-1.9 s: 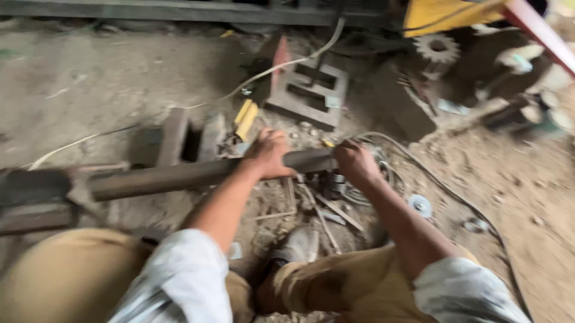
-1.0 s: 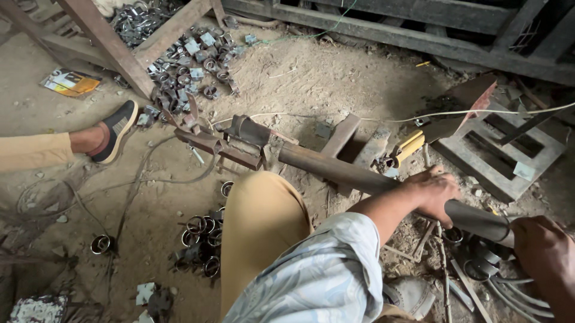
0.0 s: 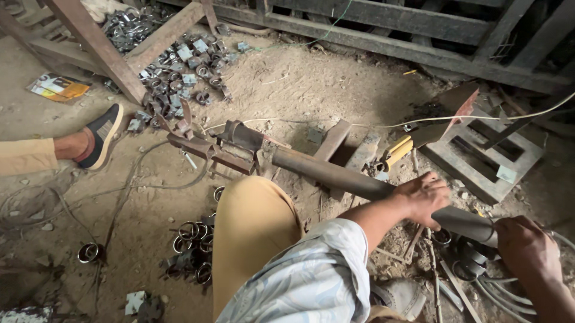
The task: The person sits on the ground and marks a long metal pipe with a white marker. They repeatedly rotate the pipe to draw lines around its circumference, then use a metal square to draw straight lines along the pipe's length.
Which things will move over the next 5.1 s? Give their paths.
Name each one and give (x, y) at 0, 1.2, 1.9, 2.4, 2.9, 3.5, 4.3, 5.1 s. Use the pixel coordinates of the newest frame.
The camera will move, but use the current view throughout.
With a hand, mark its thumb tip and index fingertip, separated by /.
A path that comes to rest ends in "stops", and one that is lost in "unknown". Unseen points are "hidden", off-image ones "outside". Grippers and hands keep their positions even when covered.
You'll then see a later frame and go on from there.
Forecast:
long dark metal pipe: (386, 193) (387, 195) (386, 194) (387, 190) (372, 186) (370, 185) (369, 184) (386, 188)
left hand: (436, 230)/(436, 204) (437, 234)/(438, 207) (437, 233)/(438, 203) (440, 232)/(442, 203) (429, 230)/(443, 204) (428, 231)/(442, 199) (427, 232)/(439, 204) (413, 229)/(441, 206)
right hand: (499, 225)/(499, 226) (505, 231)/(498, 225) (502, 225)/(499, 225) (506, 232)/(498, 227) (509, 238)/(502, 231) (507, 231)/(498, 225) (508, 231)/(500, 228) (482, 278)/(476, 274)

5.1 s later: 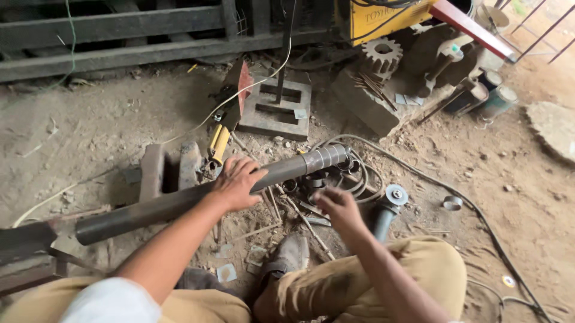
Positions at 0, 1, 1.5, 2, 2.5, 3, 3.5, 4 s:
long dark metal pipe: (220, 190) (251, 181) (251, 181) (227, 192) (220, 196) (272, 206) (361, 204) (369, 198)
small white marker: hidden (301, 234) (300, 238) (285, 228) (281, 228) hidden hidden hidden
left hand: (263, 203)/(266, 172) (266, 278)/(268, 253) (257, 240)/(254, 226) (211, 218)/(206, 177) (186, 211)/(189, 199) (226, 236)/(229, 213) (292, 231)/(287, 202) (185, 185)/(174, 180)
right hand: (318, 199)/(315, 198) (297, 223)/(294, 219) (303, 242)/(293, 235) (287, 227)/(285, 232) (282, 228)/(284, 233) (296, 224)/(292, 210) (354, 207)/(340, 206) (402, 197)/(385, 200)

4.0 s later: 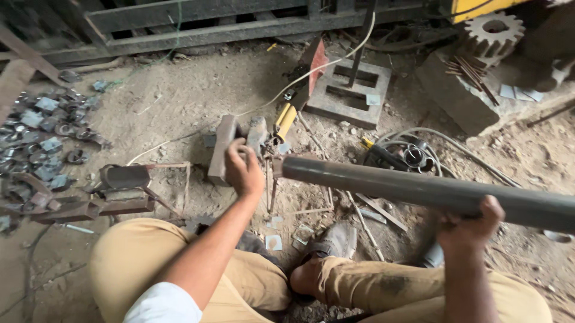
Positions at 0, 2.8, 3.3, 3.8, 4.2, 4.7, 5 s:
long dark metal pipe: (445, 195) hidden hidden hidden hidden (503, 196) (520, 196)
welded metal pipe cradle jig: (121, 193) (121, 193) (140, 198) (123, 205) (133, 178) (238, 151) (292, 154)
left hand: (252, 149)/(244, 143) (150, 205)/(151, 170) (137, 172)/(133, 172) (106, 175)/(102, 176) (108, 134)/(106, 134) (219, 101)/(214, 106) (287, 96)/(281, 104)

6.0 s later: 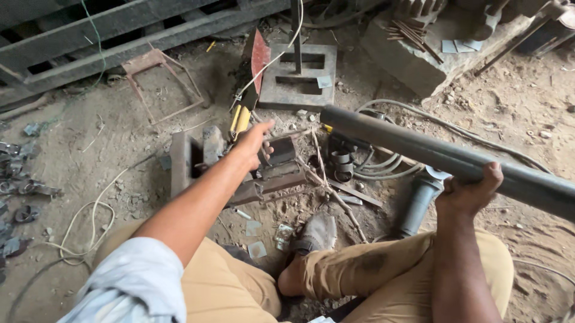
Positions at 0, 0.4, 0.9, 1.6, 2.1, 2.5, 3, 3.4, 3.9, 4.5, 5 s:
long dark metal pipe: (467, 166) (457, 166) (445, 154) (261, 81) (162, 80) (187, 86) (194, 95) (195, 96) (190, 119) (176, 152) (211, 131)
welded metal pipe cradle jig: (277, 169) (274, 164) (274, 164) (274, 164) (274, 164) (275, 164) (260, 163) (269, 162) (270, 175) (265, 173) (265, 173)
left hand: (271, 122)/(267, 133) (270, 142)/(261, 131) (258, 140)/(257, 96) (168, 135)/(169, 110) (119, 136)/(107, 108) (129, 145)/(120, 118) (136, 147)/(126, 121) (140, 151)/(127, 119) (142, 160)/(135, 129) (123, 210)/(110, 180) (142, 191)/(136, 165)
right hand: (492, 165)/(480, 168) (483, 164)/(472, 166) (486, 156)/(462, 158) (276, 76)/(276, 94) (288, 163)/(281, 181) (296, 158)/(292, 178) (286, 157)/(279, 163) (299, 157)/(290, 165) (300, 165)/(293, 178) (336, 175)/(333, 180) (291, 170)/(283, 159)

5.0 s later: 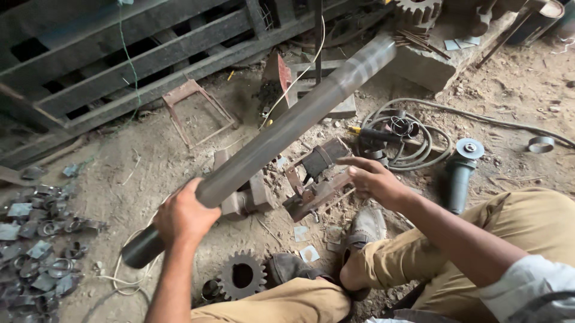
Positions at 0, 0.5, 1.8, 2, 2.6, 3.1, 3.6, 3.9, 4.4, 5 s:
long dark metal pipe: (270, 144) (423, 108) (402, 111) (400, 110) (382, 122) (359, 137) (346, 146) (341, 147) (327, 151) (290, 178)
left hand: (212, 207)/(203, 183) (346, 136)/(353, 120) (382, 141)/(367, 115) (379, 139)/(365, 116) (291, 146)/(278, 132) (241, 193)/(240, 178) (259, 195)/(258, 189) (262, 197)/(259, 188) (244, 205)/(240, 194) (191, 237)/(185, 233)
right hand: (353, 171)/(338, 163) (463, 97)/(446, 118) (429, 91)/(419, 108) (423, 93)/(413, 109) (390, 113)/(383, 127) (369, 130)/(370, 143) (405, 143)/(393, 148) (408, 170)/(404, 173) (405, 183)/(403, 185) (392, 184)/(388, 182)

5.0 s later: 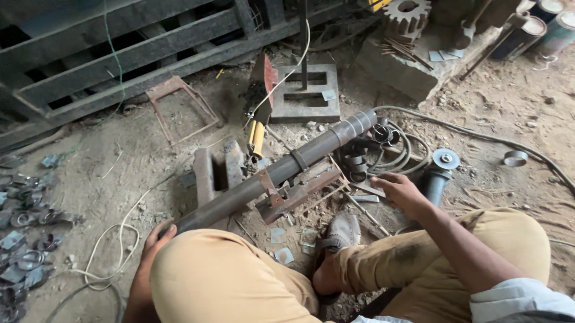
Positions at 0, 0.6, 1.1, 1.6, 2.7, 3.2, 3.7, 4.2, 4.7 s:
long dark metal pipe: (279, 172) (274, 173) (280, 168) (271, 173) (267, 176) stops
small white marker: hidden hidden hidden (379, 176) (383, 164) stops
left hand: (179, 226)/(174, 221) (170, 232)/(163, 233) (226, 147)/(222, 126) (347, 148)/(336, 109) (334, 151)/(324, 140) (333, 154)/(319, 142) (333, 154)/(317, 140) (334, 154)/(321, 140) (335, 154)/(323, 141)
right hand: (374, 181)/(372, 180) (377, 182)/(373, 181) (371, 189)/(368, 187) (378, 175)/(378, 179) (384, 162)/(380, 165) stops

